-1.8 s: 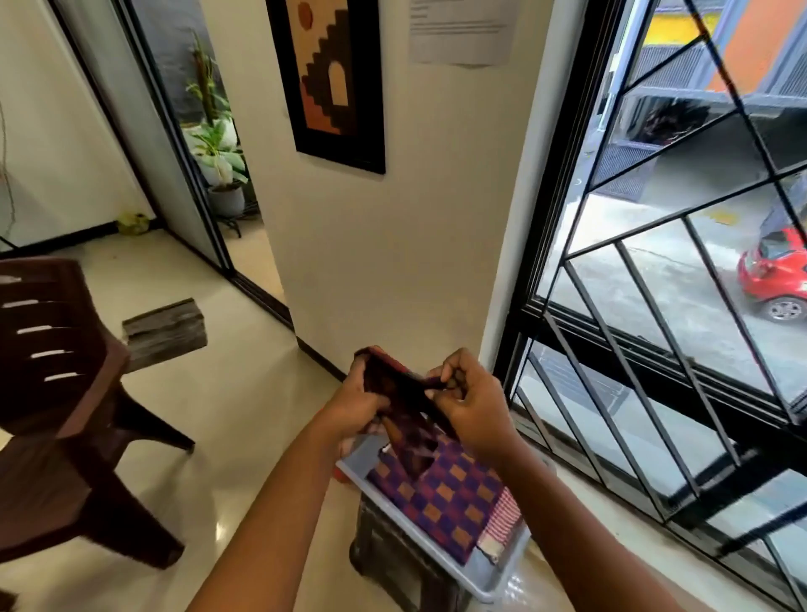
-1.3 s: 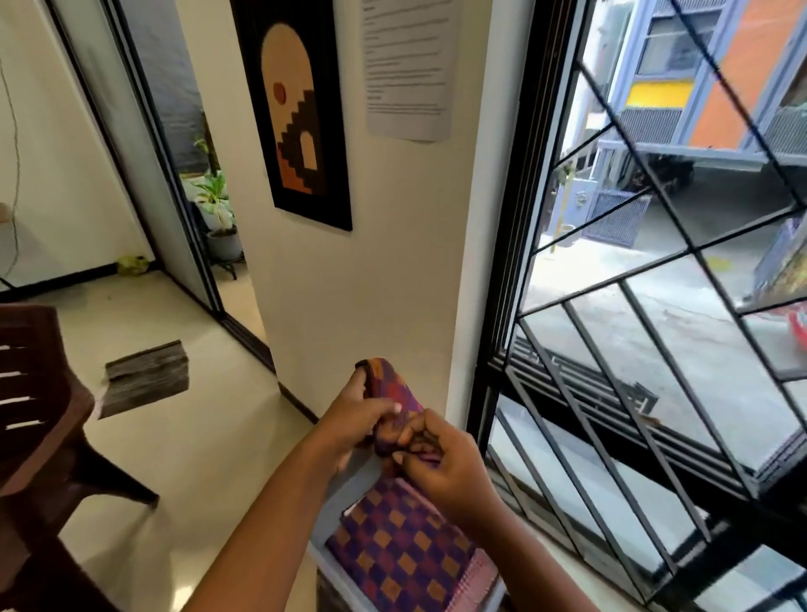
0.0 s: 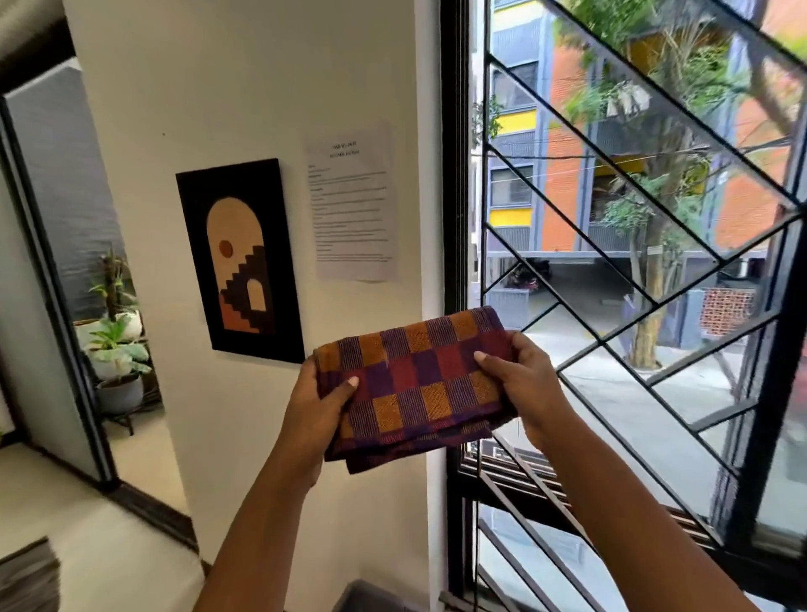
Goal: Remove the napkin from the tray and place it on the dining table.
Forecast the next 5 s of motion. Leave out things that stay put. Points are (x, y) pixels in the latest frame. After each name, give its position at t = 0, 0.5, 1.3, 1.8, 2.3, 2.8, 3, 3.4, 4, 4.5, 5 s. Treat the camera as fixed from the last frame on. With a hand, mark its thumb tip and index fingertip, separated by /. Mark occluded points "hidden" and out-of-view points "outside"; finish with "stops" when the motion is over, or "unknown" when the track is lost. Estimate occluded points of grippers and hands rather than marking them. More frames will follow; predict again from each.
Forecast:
purple, orange and red checkered napkin: (414, 385) (413, 390) (398, 404) (397, 415) (400, 452) (279, 499) outside hidden hidden hidden hidden
left hand: (354, 378)/(346, 350) (362, 387)/(333, 369) (380, 394)/(369, 359) (366, 392)/(363, 375) (384, 436)/(366, 406) (218, 504)/(225, 495) outside unknown
right hand: (478, 360)/(478, 342) (479, 360)/(475, 329) (435, 397)/(441, 371) (434, 419)/(434, 400) (436, 440)/(423, 419) (302, 510)/(314, 474) outside/(168, 600) unknown

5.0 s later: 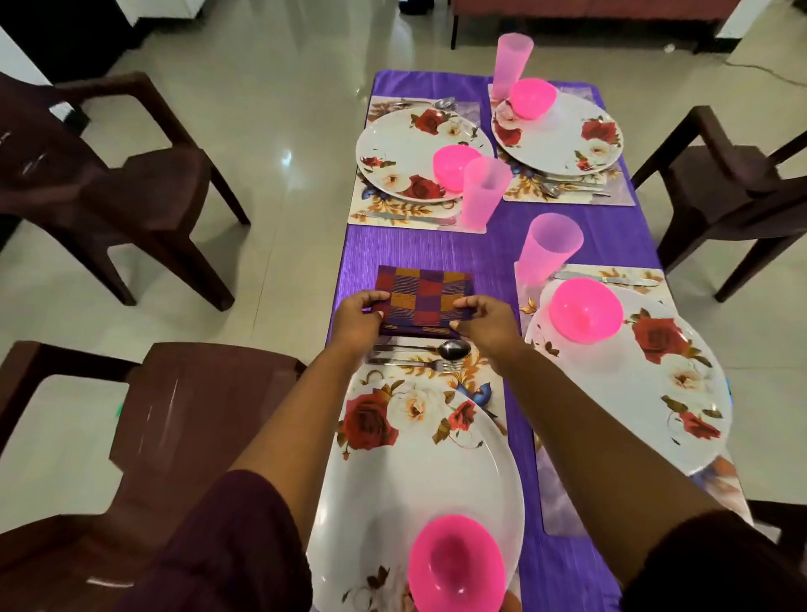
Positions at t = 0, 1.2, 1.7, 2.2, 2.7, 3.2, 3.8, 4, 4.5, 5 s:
purple, orange and red checkered napkin: (424, 299) (422, 342) hidden hidden hidden hidden hidden hidden hidden hidden
left hand: (375, 314)/(388, 297) (597, 465)/(606, 421) outside unknown
right hand: (453, 330)/(455, 307) (690, 606)/(705, 554) outside unknown

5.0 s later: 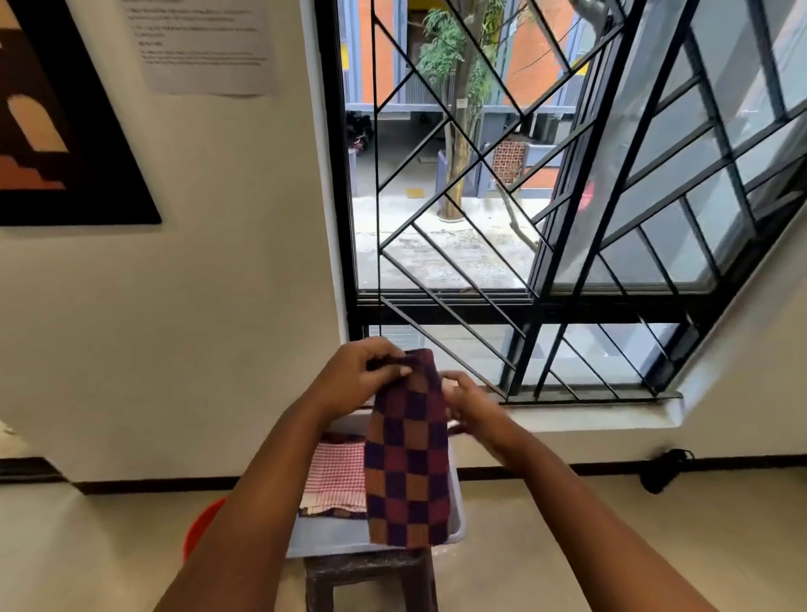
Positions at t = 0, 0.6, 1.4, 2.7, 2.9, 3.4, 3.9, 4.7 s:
purple and orange checkered napkin: (407, 452) (452, 396) (440, 424) (402, 514) (382, 510) (412, 482) (379, 547) hidden
left hand: (411, 368)/(410, 366) (391, 311)/(389, 316) (370, 431)/(344, 376) (417, 469)/(417, 389) (400, 454)/(376, 377) (419, 421)/(394, 382) (368, 582)/(329, 542) unknown
right hand: (440, 401)/(429, 389) (530, 410)/(499, 413) (514, 409)/(508, 405) (404, 495)/(403, 446) (384, 495)/(383, 449) (421, 463)/(404, 444) (372, 523)/(349, 513) unknown

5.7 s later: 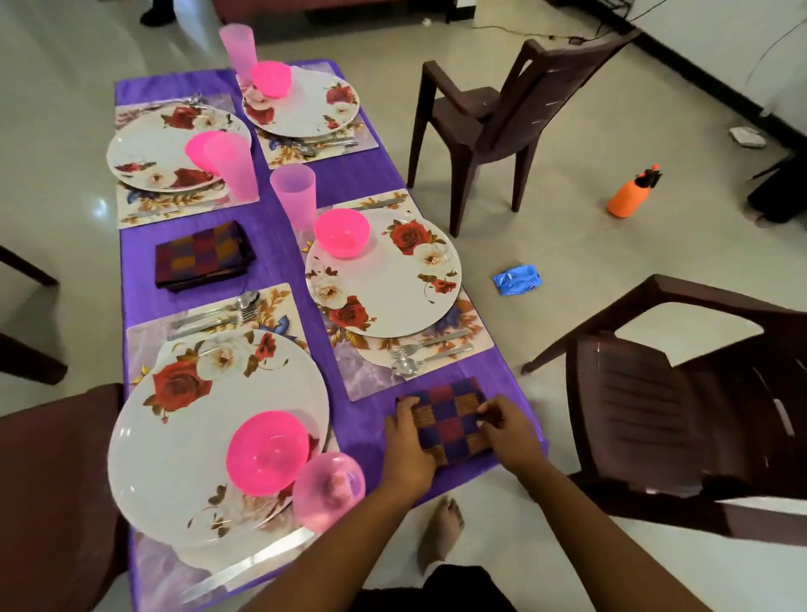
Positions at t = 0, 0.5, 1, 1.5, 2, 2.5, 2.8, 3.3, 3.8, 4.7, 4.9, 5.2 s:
purple and orange checkered napkin: (449, 423) (443, 417) (468, 413) (440, 411) stops
left hand: (428, 453)/(420, 399) (437, 447)/(410, 402) (477, 457)/(473, 403) outside outside outside outside outside outside unknown
right hand: (486, 422)/(479, 413) (479, 432)/(476, 412) (522, 517)/(545, 472) outside outside outside outside outside outside unknown

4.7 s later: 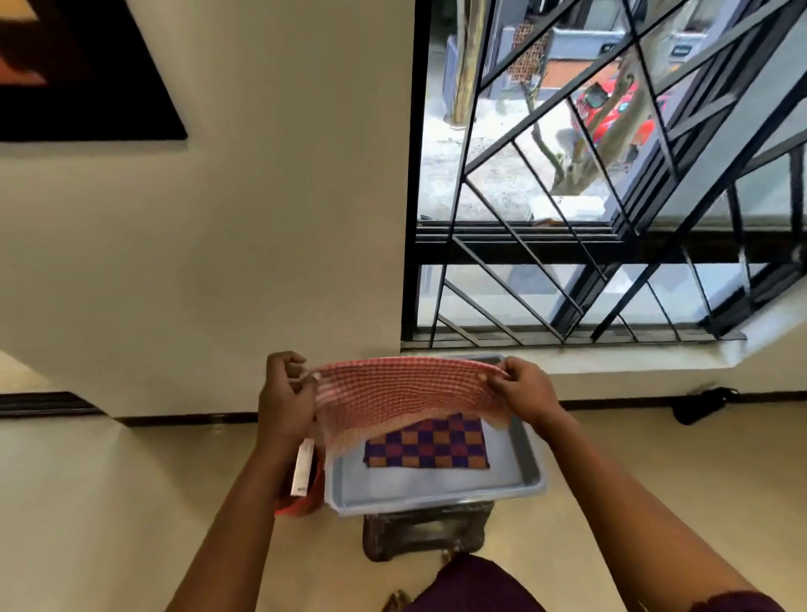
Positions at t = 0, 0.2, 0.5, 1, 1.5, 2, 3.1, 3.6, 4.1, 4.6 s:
red and white gingham napkin: (406, 394) (426, 411) (423, 430) (422, 410) (443, 388) (458, 371) (378, 398) (243, 505) outside hidden
left hand: (316, 381)/(309, 365) (377, 402)/(385, 386) (407, 404)/(417, 400) (398, 421)/(399, 406) (399, 373)/(407, 355) (386, 346)/(417, 356) (319, 393)/(321, 385) (183, 583)/(181, 552) outside unknown
right hand: (484, 376)/(492, 382) (451, 380)/(469, 366) (429, 396)/(419, 391) (446, 373)/(443, 372) (509, 351)/(510, 356) (535, 325)/(481, 351) (417, 364)/(403, 365) (256, 472)/(242, 462) outside unknown

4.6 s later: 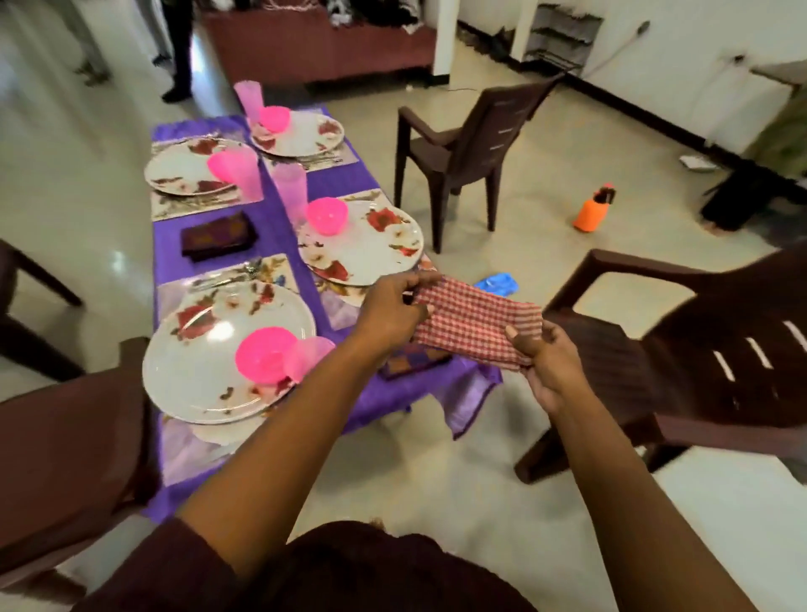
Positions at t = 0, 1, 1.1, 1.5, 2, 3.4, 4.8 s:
red and white gingham napkin: (477, 322) (353, 152) (347, 155) (336, 167) (334, 160) hidden hidden
left hand: (417, 310)/(432, 277) (321, 142)/(321, 147) (322, 145)/(318, 153) (317, 147)/(307, 158) (334, 148)/(334, 150) outside outside
right hand: (501, 332)/(512, 318) (376, 145)/(379, 139) (371, 148)/(371, 145) (357, 167)/(349, 162) (357, 173)/(358, 168) outside outside

